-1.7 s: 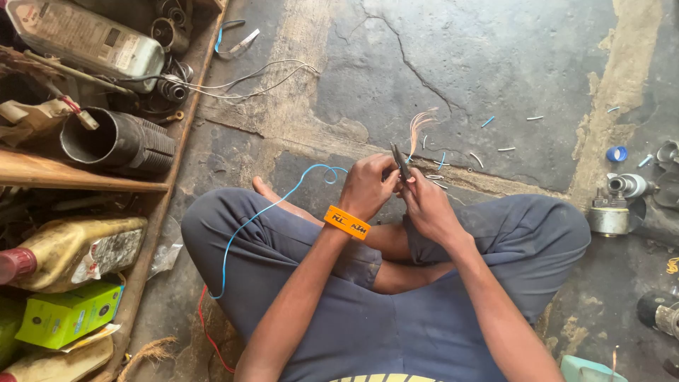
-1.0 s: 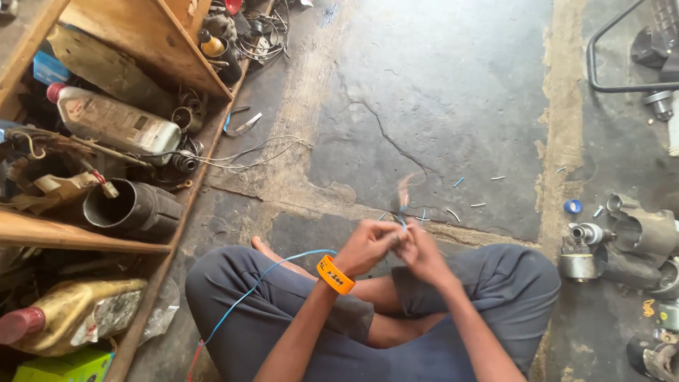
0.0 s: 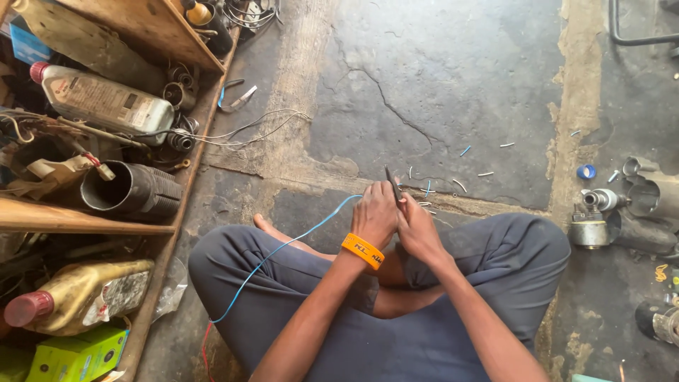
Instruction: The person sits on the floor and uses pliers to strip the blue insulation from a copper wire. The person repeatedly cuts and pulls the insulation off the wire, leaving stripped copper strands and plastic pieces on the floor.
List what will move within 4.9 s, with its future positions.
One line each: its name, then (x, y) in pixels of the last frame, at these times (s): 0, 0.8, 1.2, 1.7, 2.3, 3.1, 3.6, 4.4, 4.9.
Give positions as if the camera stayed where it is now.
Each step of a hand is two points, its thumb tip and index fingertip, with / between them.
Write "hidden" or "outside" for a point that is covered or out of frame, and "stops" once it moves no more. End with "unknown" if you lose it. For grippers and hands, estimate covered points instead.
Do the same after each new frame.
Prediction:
red-handled pliers: (396, 191) (400, 190) (409, 187) (507, 176) (408, 191) (423, 183) (404, 196) stops
blue insulated copper wire: (297, 239) (295, 240) (296, 238) (246, 207) (288, 225) (295, 231) (287, 229) (293, 238) (295, 239)
left hand: (396, 195)/(388, 190) (399, 198)/(385, 203) (404, 195)/(377, 205) (339, 173)/(310, 195) (389, 197)/(358, 207) (395, 196)/(373, 212) (385, 189)/(369, 210) (394, 199)/(382, 216) (398, 202)/(388, 217)
right hand: (396, 208)/(400, 200) (403, 209)/(401, 207) (405, 202)/(402, 206) (498, 168)/(480, 179) (407, 203)/(403, 191) (419, 196)/(415, 191) (407, 212)/(401, 194) (405, 211)/(399, 197) (405, 206)/(407, 208)

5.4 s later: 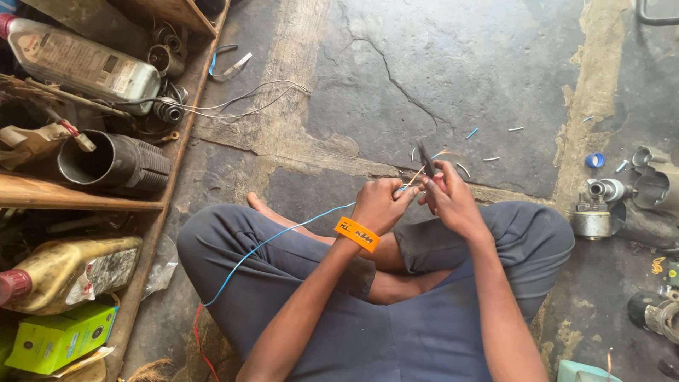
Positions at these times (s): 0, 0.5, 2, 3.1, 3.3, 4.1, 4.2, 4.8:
red-handled pliers: (429, 167) (449, 159) (384, 196) (379, 196) (401, 179) (406, 173) (400, 178) (382, 187)
blue insulated copper wire: (299, 224) (301, 225) (265, 223) (270, 217) (270, 204) (291, 208) (285, 207) (267, 197)
left hand: (416, 188)/(397, 200) (420, 196)/(402, 205) (350, 185)/(352, 189) (352, 184)/(354, 170) (353, 181)/(359, 169) (380, 177)/(382, 171) (373, 168)/(381, 173) (346, 166)/(354, 161)
right hand: (424, 178)/(428, 167) (441, 169)/(443, 163) (399, 213)/(390, 196) (386, 211)/(383, 195) (402, 191)/(402, 189) (404, 190)/(405, 188) (401, 194)/(402, 188) (388, 204)/(387, 188)

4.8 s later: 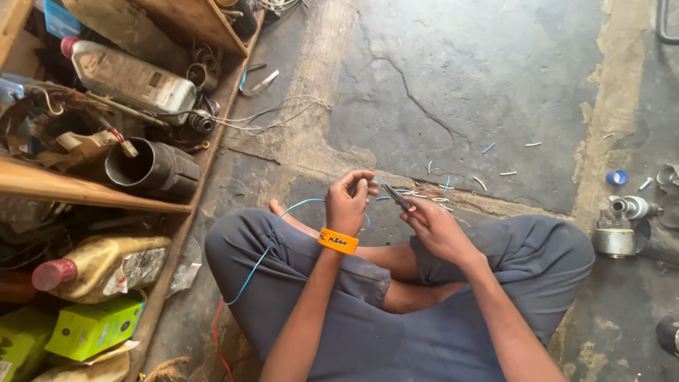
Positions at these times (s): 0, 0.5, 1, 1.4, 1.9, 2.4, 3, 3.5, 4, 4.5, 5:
red-handled pliers: (400, 201) (405, 193) (404, 197) (402, 197) (403, 196) (403, 196) (441, 181) (393, 206) (408, 194) stops
blue insulated copper wire: (291, 207) (302, 234) (309, 239) (311, 240) (310, 242) (309, 242) (314, 238) (317, 195) (306, 204) (299, 200) (304, 206)
left hand: (366, 179)/(373, 175) (387, 194)/(390, 189) (393, 197)/(393, 191) (395, 199)/(394, 195) (397, 197)/(398, 196) (397, 199)/(396, 199) (407, 212)/(410, 223) (389, 174)/(396, 164) (401, 196)/(394, 178) (411, 203)/(399, 200) (412, 199)/(398, 203)
right hand: (405, 217)/(405, 202) (404, 207)/(407, 192) (404, 212)/(401, 195) (403, 215)/(399, 197) (405, 216)/(401, 198) (407, 219)/(401, 196) (430, 196)/(427, 192) (391, 218)/(394, 222) (406, 210)/(406, 212) (414, 214)/(410, 202) (414, 211)/(411, 202)

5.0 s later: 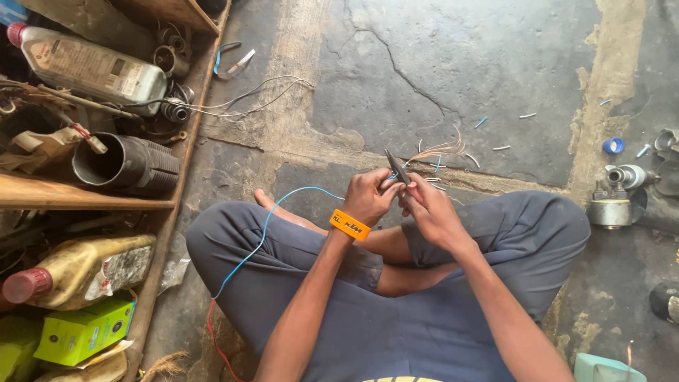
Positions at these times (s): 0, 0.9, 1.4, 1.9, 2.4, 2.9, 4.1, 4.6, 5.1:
red-handled pliers: (400, 173) (408, 171) (512, 156) (401, 176) (404, 176) (413, 169) (460, 154) (486, 164) (475, 147)
blue insulated copper wire: (289, 194) (291, 197) (263, 183) (281, 194) (284, 198) (296, 201) (313, 203) (321, 221) (286, 187)
left hand: (401, 183)/(387, 187) (404, 178)/(380, 191) (363, 160)/(333, 183) (373, 162)/(363, 186) (371, 164)/(367, 189) (397, 176)/(394, 189) (433, 209)/(420, 224) (447, 260)/(431, 280) (363, 181)/(357, 205)
right hand: (404, 194)/(400, 185) (405, 189)/(404, 190) (501, 151)/(498, 148) (407, 195)/(401, 175) (411, 195)/(404, 177) (412, 184)/(411, 177) (451, 165)/(447, 162) (481, 157)/(477, 161) (466, 155)/(462, 148)

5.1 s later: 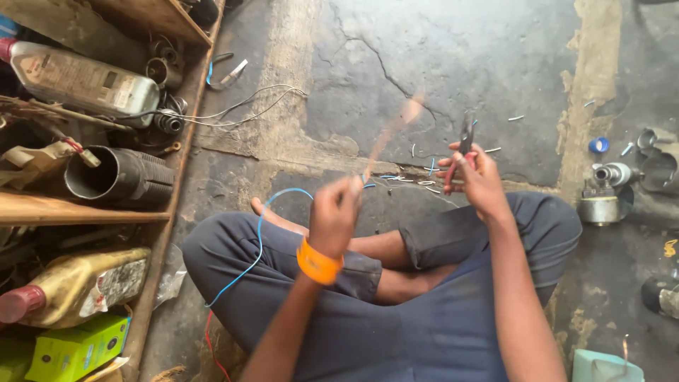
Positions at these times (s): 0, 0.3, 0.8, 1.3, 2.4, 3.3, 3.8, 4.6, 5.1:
red-handled pliers: (466, 146) (419, 167) (394, 184) (390, 189) (429, 161) (398, 180) (390, 185) stops
blue insulated copper wire: (279, 193) (266, 203) (275, 208) (276, 198) (282, 201) (294, 227) (308, 229) stops
left hand: (356, 184)/(352, 208) (355, 174)/(360, 179) (367, 182)/(377, 173) (370, 187)/(369, 186) (380, 182)/(385, 184) (371, 177)/(374, 181) (377, 181)/(377, 182) (384, 188)/(383, 188) (386, 182)/(385, 188)
right hand: (457, 154)/(453, 147) (416, 180)/(410, 166) (400, 200)/(397, 184) (396, 203)/(395, 184) (419, 170)/(421, 181) (396, 197)/(396, 188) (393, 201)/(389, 185) (388, 197)/(389, 185) (390, 197)/(387, 193)

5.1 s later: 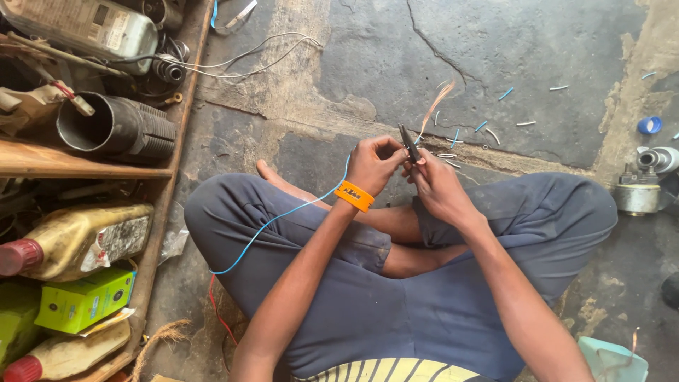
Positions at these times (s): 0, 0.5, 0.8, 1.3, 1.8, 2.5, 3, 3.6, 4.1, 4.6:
red-handled pliers: (412, 150) (410, 149) (410, 151) (413, 150) (414, 150) (442, 133) (424, 150) (417, 137) (425, 136) (424, 135)
blue insulated copper wire: (320, 197) (322, 202) (322, 202) (322, 202) (320, 202) (339, 180) (319, 160) (303, 154) (295, 164) (297, 180)
left hand: (407, 150)/(406, 157) (407, 153)/(403, 157) (406, 155)/(400, 157) (408, 153)/(405, 160) (406, 154)/(406, 159) (425, 148)/(424, 157) (441, 125)/(451, 118) (414, 142)/(404, 121) (425, 146)/(410, 141) (423, 147)/(407, 148)
right hand: (411, 167)/(407, 162) (410, 168)/(408, 167) (411, 169)/(407, 164) (411, 167)/(410, 163) (413, 168)/(415, 168) (434, 150)/(435, 157) (416, 157)/(414, 173) (415, 155)/(415, 159) (428, 156)/(425, 152) (426, 155)/(429, 157)

